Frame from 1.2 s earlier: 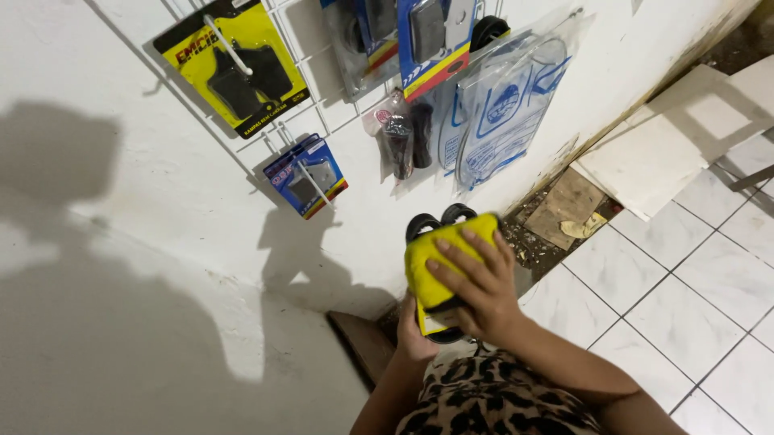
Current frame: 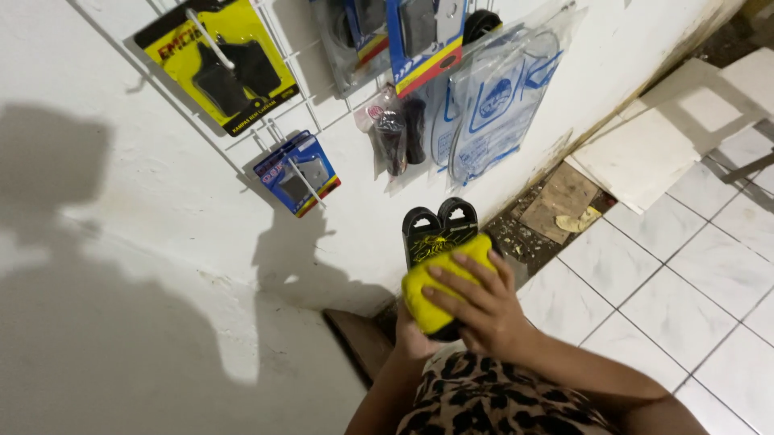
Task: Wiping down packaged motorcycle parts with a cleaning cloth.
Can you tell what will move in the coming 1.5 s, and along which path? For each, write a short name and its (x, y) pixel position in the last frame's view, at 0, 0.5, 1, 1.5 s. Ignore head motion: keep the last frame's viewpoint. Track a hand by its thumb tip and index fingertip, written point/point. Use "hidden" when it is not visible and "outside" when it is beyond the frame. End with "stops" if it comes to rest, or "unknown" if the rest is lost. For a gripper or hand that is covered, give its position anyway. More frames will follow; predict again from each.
yellow cleaning cloth: (447, 285) (444, 281) (444, 294) (442, 302)
right hand: (449, 315)/(427, 288) (446, 316)/(420, 286) (450, 324)/(420, 298) (450, 338)/(419, 308)

